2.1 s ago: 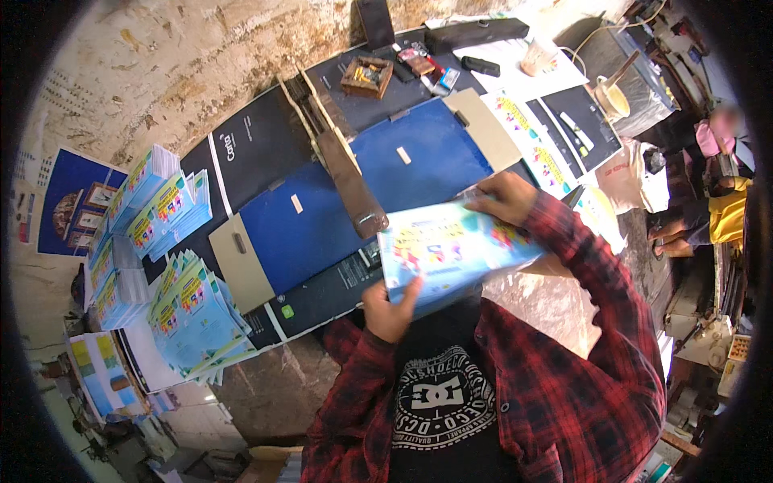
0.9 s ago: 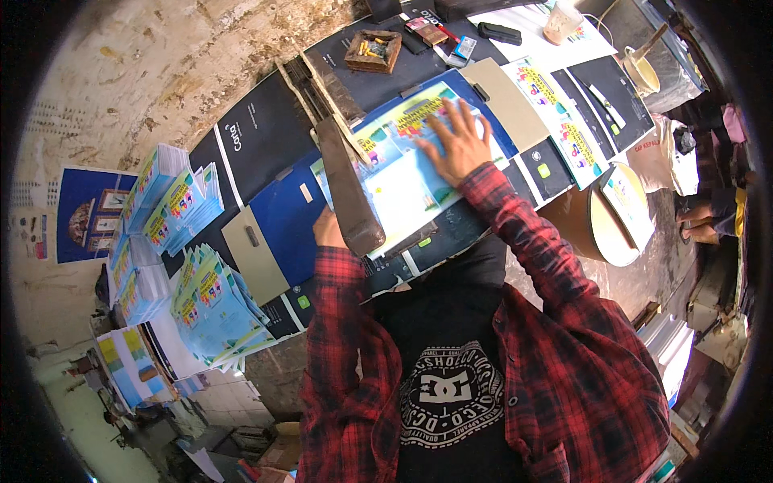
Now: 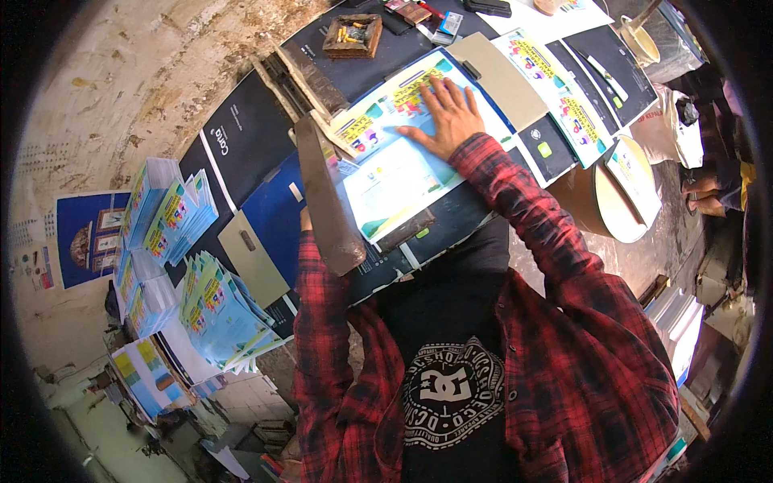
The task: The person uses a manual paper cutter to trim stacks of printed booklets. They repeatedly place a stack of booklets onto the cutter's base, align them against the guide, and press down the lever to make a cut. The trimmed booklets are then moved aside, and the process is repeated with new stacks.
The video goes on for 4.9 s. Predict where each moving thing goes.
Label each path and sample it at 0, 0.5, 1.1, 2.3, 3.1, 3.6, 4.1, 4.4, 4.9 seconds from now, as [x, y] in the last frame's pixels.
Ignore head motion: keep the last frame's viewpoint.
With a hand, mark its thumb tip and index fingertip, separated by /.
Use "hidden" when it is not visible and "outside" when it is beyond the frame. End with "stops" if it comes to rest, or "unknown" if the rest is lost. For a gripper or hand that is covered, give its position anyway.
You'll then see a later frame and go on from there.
light blue printed booklet: [413, 147] [421, 137] [409, 148] [418, 140] [399, 151] [377, 168] [378, 164] [385, 163] [352, 194]
dark brown metal lever handle: [329, 196] [329, 196] [329, 196] [329, 196] [329, 196] [322, 187] [339, 170] [351, 172] [351, 172]
left hand: [333, 179]/[339, 174] [350, 192]/[330, 178] [392, 195]/[360, 173] [398, 189]/[373, 159] [368, 210]/[344, 186] [366, 209]/[341, 187] [366, 207]/[339, 186] [361, 208]/[332, 190] [280, 227]/[290, 226]
right hand: [403, 131]/[427, 83] [392, 143]/[405, 92] [283, 163]/[268, 86] [458, 70]/[480, 40] [459, 99]/[473, 69] [321, 233]/[325, 141] [355, 234]/[343, 167] [363, 90]/[378, 80] [411, 188]/[399, 143]

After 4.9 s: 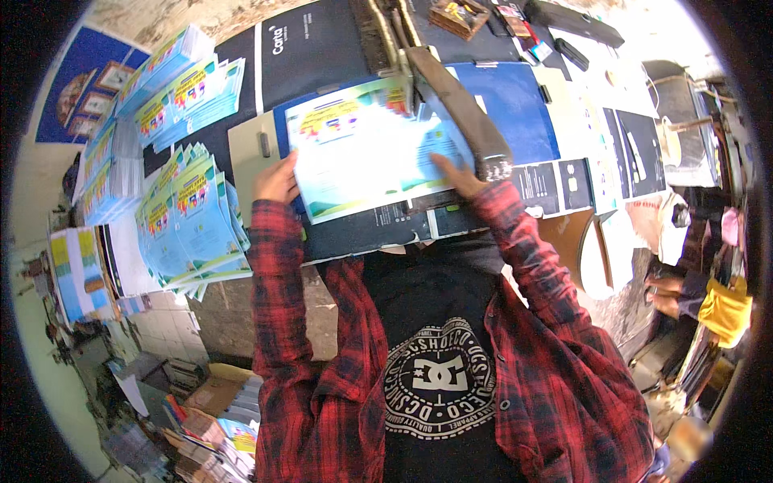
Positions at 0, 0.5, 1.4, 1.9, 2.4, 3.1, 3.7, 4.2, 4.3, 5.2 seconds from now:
light blue printed booklet: [384, 147] [395, 140] [380, 143] [383, 145] [397, 136] [338, 152] [344, 154] [346, 154] [351, 152] [196, 222]
dark brown metal lever handle: [461, 111] [461, 111] [448, 104] [443, 107] [492, 99] [492, 99] [422, 122] [459, 115] stops
left hand: [295, 151]/[300, 155] [308, 147]/[305, 153] [417, 170]/[386, 134] [415, 167]/[382, 131] [416, 171]/[385, 133] [383, 171]/[349, 139] [379, 175]/[345, 143] [373, 176]/[339, 146] [349, 164]/[312, 143] [119, 256]/[111, 260]
right hand: [441, 166]/[449, 121] [447, 161]/[463, 115] [393, 157]/[443, 77] [404, 175]/[433, 104] [511, 107]/[505, 101] [492, 99]/[491, 63] [401, 180]/[413, 117] [449, 79]/[420, 48] [508, 39]/[469, 30] [586, 149]/[614, 147]

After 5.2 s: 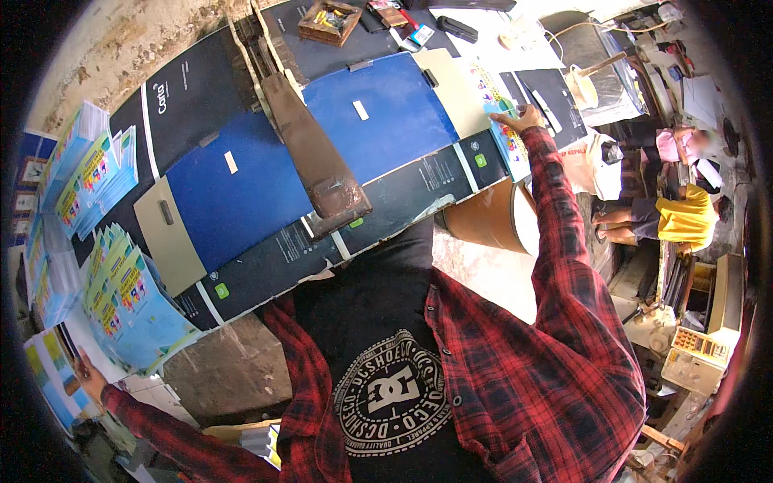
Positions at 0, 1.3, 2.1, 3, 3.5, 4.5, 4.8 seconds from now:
light blue printed booklet: [499, 118] [463, 222] [329, 150] [355, 138] [355, 138] [355, 134] [361, 133]
dark brown metal lever handle: [314, 151] [314, 151] [314, 151] [314, 151] [314, 151] [311, 124] [318, 122]
left hand: [81, 351]/[76, 357] [410, 276]/[389, 227] [250, 169]/[258, 173] [277, 156]/[283, 157] [302, 172]/[269, 145] [335, 182]/[299, 152] [334, 182]/[298, 153]
right hand: [491, 119]/[523, 109] [490, 187]/[505, 193] [341, 139]/[353, 108] [354, 122]/[378, 85] [359, 123]/[389, 83] [289, 210]/[310, 115] [298, 209]/[310, 138]

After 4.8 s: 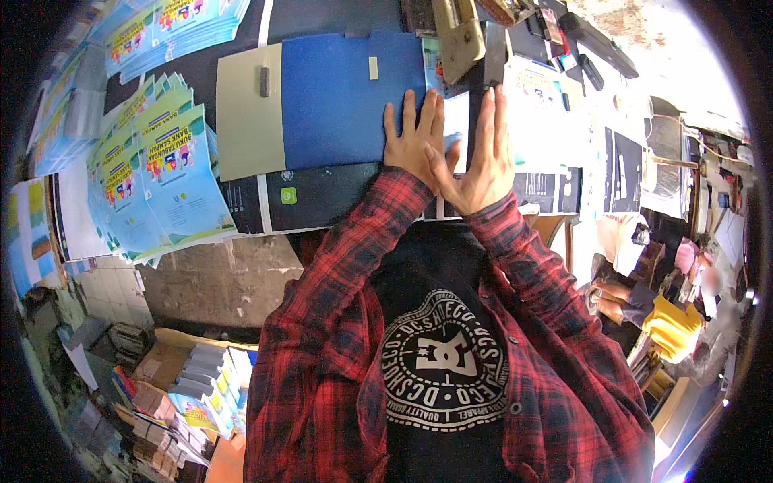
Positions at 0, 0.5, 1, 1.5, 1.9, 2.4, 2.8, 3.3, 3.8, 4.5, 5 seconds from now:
light blue printed booklet: [507, 111] [506, 112] [482, 105] [471, 104] [470, 105] [470, 105] [469, 104] [384, 97] [410, 102] [430, 100] [412, 89]
dark brown metal lever handle: [493, 82] [541, 97] [541, 97] [541, 97] [516, 81] [508, 82] [553, 110] [553, 110] [553, 110] [553, 110] [489, 85]
left hand: [458, 138]/[437, 94] [461, 133]/[450, 88] [436, 133]/[430, 92] [422, 131]/[410, 91] [423, 132]/[408, 91] [419, 132]/[404, 92] [388, 106]/[354, 87] [286, 86]/[293, 92] [311, 86]/[308, 90] [438, 135]/[412, 92] [437, 142]/[414, 96]
right hand: [435, 147]/[494, 93] [580, 68]/[570, 56] [546, 101]/[552, 95] [551, 87]/[558, 76] [462, 123]/[504, 48] [447, 145]/[492, 74] [514, 105]/[547, 80] [438, 114]/[471, 82] [460, 112]/[490, 85] [557, 69]/[545, 19] [439, 141]/[492, 81]

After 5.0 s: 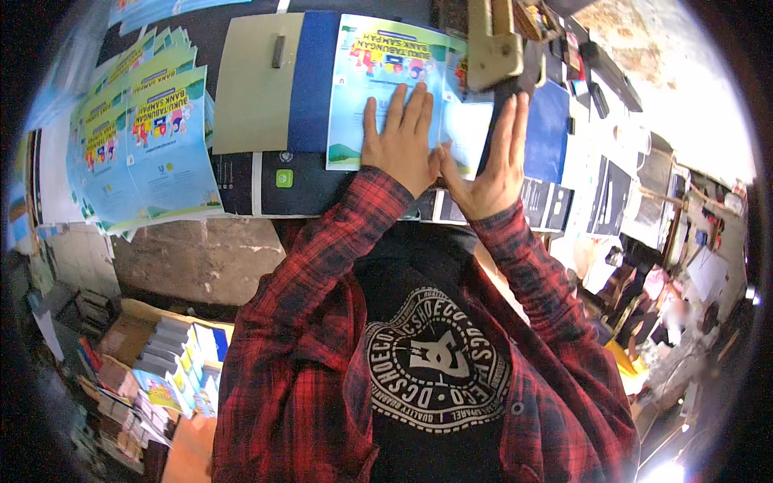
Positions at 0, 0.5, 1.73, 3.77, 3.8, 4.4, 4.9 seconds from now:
light blue printed booklet: [435, 99] [431, 108] [383, 104] [135, 139] [133, 131] stops
light blue printed booklet: [596, 189] [596, 189] [596, 189] [596, 189] [596, 189] [596, 189] [577, 191]
dark brown metal lever handle: [510, 109] [558, 123] [563, 130] [578, 151] stops
left hand: [442, 154]/[427, 104] [441, 144]/[419, 97] [392, 137]/[369, 92] [232, 166]/[180, 138] [234, 172]/[184, 147] [147, 157]/[117, 152] [144, 250]/[152, 240]
right hand: [450, 155]/[515, 106] [607, 108]/[572, 71] [550, 112]/[559, 57] [571, 201]/[585, 190] [571, 203]/[584, 192] [559, 195]/[572, 188] [571, 173]/[589, 186]

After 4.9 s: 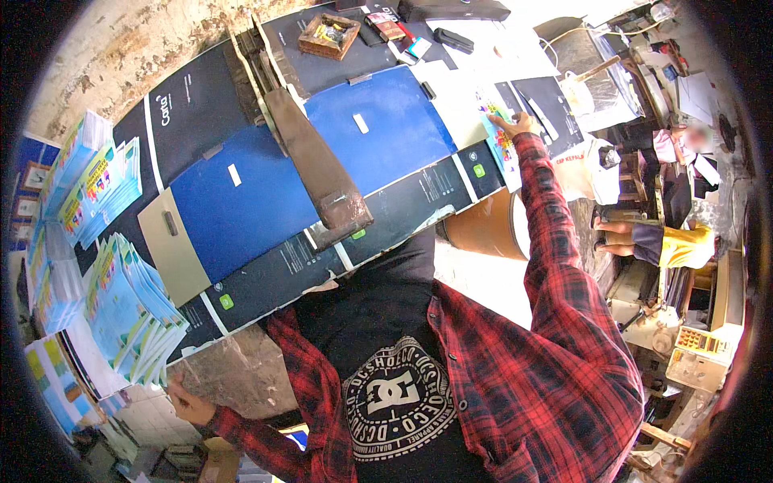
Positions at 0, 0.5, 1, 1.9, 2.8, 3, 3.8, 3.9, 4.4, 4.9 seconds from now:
light blue printed booklet: [498, 133] [498, 135] [509, 113] [332, 194] [363, 141] [351, 146] [338, 119] [328, 119] [301, 140] [268, 154]
dark brown metal lever handle: [316, 159] [316, 159] [316, 159] [316, 159] [316, 159] [316, 159] [316, 159] [316, 159] [316, 159] [299, 141]
left hand: [172, 384]/[177, 375] [183, 372]/[191, 361] [401, 272]/[399, 258] [299, 191]/[300, 184] [255, 173]/[267, 171] [246, 192]/[248, 198] [287, 175]/[293, 179] [292, 173]/[297, 177] [327, 205]/[298, 174] [328, 200]/[297, 171]
right hand: [487, 120]/[518, 115] [488, 118]/[518, 110] [527, 109]/[533, 117] [356, 129]/[362, 101] [370, 140]/[381, 105] [344, 157]/[357, 116] [335, 158]/[354, 109] [339, 156]/[357, 108] [370, 141]/[372, 107] [270, 149]/[290, 74]

